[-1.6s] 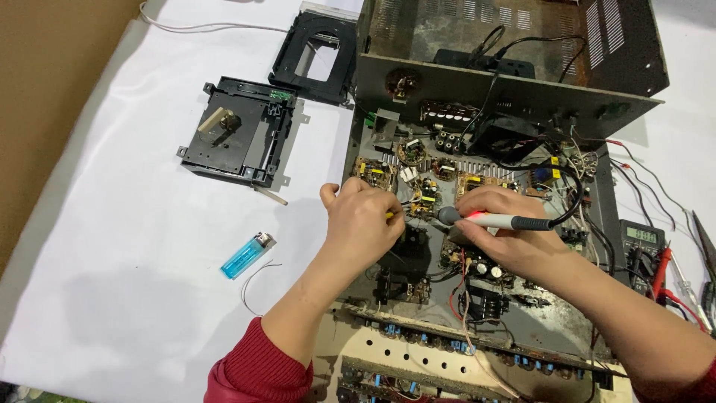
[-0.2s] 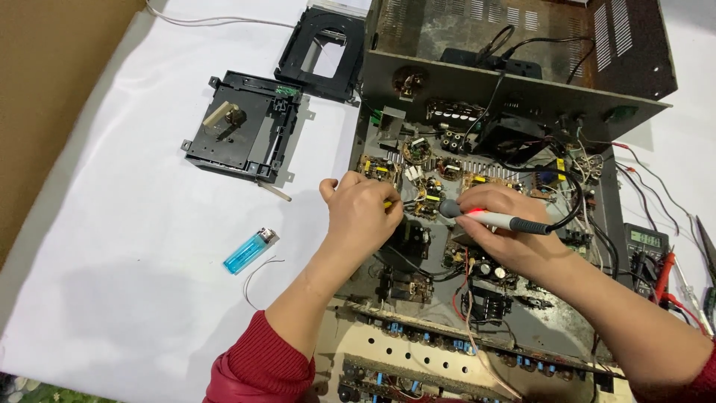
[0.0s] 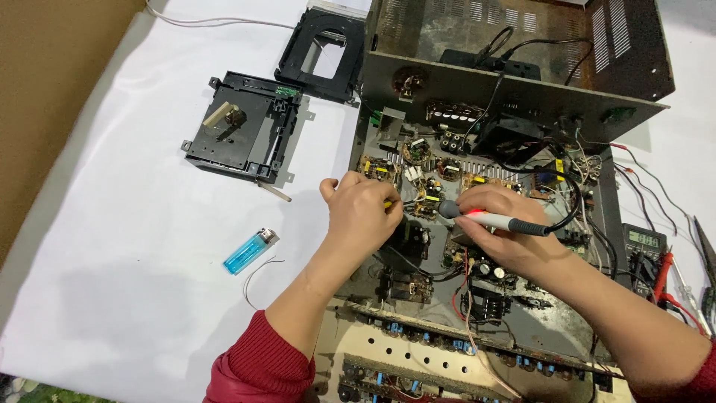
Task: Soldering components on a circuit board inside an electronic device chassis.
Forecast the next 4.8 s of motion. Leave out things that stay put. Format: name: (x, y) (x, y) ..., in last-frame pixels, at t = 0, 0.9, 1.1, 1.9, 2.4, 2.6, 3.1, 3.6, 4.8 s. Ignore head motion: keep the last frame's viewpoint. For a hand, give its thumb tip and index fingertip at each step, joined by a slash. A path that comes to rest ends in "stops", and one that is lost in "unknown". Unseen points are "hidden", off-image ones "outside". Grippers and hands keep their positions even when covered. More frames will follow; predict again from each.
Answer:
white and grey soldering iron: (488, 218) (446, 173) (437, 173) (431, 183) stops
solder wire in a yellow holder: (387, 205) (360, 181) (365, 183) stops
left hand: (394, 201)/(395, 204) (367, 176)/(365, 178) (371, 178)/(369, 179) (371, 177)/(369, 179) (370, 175)/(368, 177) (370, 173)/(368, 178) (370, 175)/(369, 180) (366, 178)/(365, 184) (365, 181)/(365, 189)
right hand: (458, 215)/(456, 209) (424, 173)/(420, 166) (420, 174)/(415, 169) (415, 182)/(408, 179) (412, 184)/(404, 179) (414, 184)/(406, 179) stops

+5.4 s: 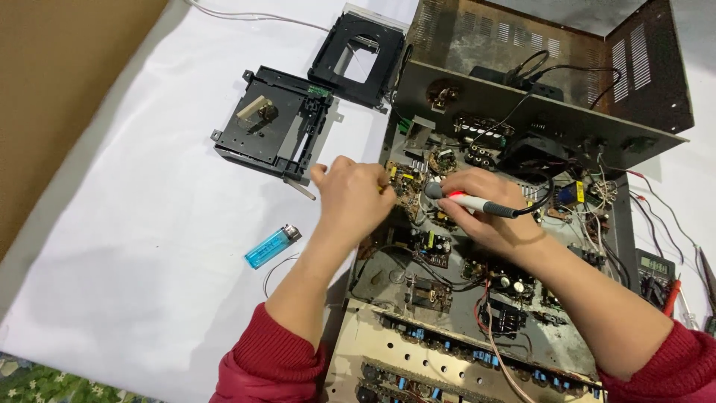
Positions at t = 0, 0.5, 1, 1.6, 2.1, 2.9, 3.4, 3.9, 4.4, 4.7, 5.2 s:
white and grey soldering iron: (463, 199) (471, 201) (469, 204) (470, 203) (468, 202) (465, 205) (470, 176) (476, 163) (474, 162) (468, 159) (459, 153)
solder wire in a yellow holder: (381, 188) (377, 191) (388, 195) (395, 193) (395, 194) (396, 193) (391, 187) (390, 186) (394, 188) hidden hidden
left hand: (386, 187)/(383, 189) (382, 192)/(379, 194) (390, 195)/(386, 193) (392, 194)/(389, 195) (390, 195)/(388, 194) (394, 196)/(390, 193) (389, 189)/(385, 189) (388, 188)/(385, 188) (389, 188)/(386, 192) (393, 185)/(389, 190) (395, 160)/(392, 173)
right hand: (443, 198)/(441, 195) (445, 200)/(443, 198) (444, 200)/(441, 198) (444, 200)/(442, 197) (442, 198)/(439, 195) (439, 201)/(437, 197) (442, 181)/(446, 176) (446, 173)/(450, 166) (445, 170)/(448, 165) (439, 170)/(442, 164) (434, 166)/(434, 162)

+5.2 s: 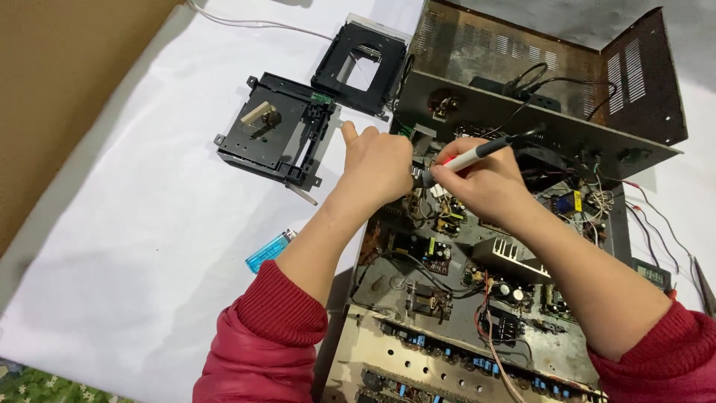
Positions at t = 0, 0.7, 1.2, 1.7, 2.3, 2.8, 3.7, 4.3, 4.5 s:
white and grey soldering iron: (461, 161) (448, 162) (460, 165) (485, 172) (524, 174) (487, 192) (466, 169) stops
solder wire in a yellow holder: hidden hidden hidden (404, 164) (340, 161) (353, 163) (365, 164) stops
left hand: (397, 167)/(394, 180) (399, 168)/(394, 178) (379, 185)/(374, 182) (427, 159)/(429, 166) (352, 162)/(361, 172) (360, 167)/(361, 170) (371, 167)/(371, 168) stops
right hand: (436, 173)/(436, 170) (428, 172)/(430, 171) (433, 175)/(435, 172) (452, 171)/(448, 160) (479, 176)/(482, 137) (453, 191)/(458, 186) (441, 174)/(443, 173) stops

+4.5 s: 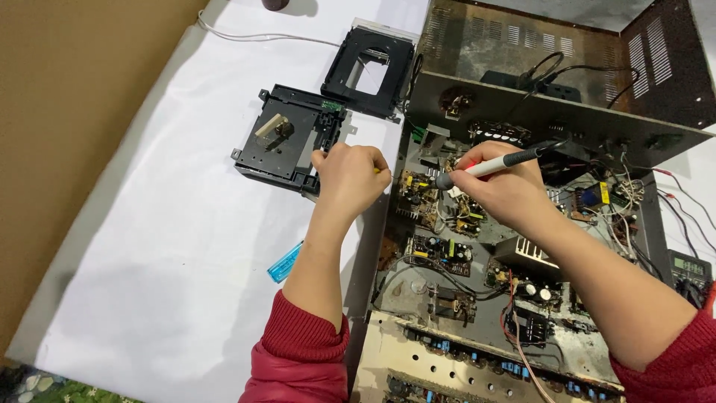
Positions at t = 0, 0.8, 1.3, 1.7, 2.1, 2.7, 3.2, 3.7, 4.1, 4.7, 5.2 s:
white and grey soldering iron: (482, 169) (482, 169) (489, 168) (484, 175) (476, 180) (476, 179) (481, 178) (482, 195) stops
solder wire in a yellow holder: (377, 170) (376, 171) (373, 167) (376, 170) (377, 172) (377, 173) (378, 175) (379, 179) (375, 189) stops
left hand: (382, 173)/(381, 174) (380, 175)/(381, 174) (377, 172)/(377, 173) (381, 174)/(380, 177) (381, 174)/(381, 177) (378, 176)/(381, 177) (378, 181)/(382, 182) (375, 186)/(382, 186) (363, 189)/(371, 193) (369, 188)/(372, 192) (369, 190)/(376, 195)
right hand: (456, 176)/(459, 174) (454, 176)/(459, 175) (462, 176)/(466, 176) (458, 180)/(459, 179) (451, 180)/(452, 181) (447, 181)/(452, 182) (453, 183)/(457, 182) (452, 194)/(454, 194) stops

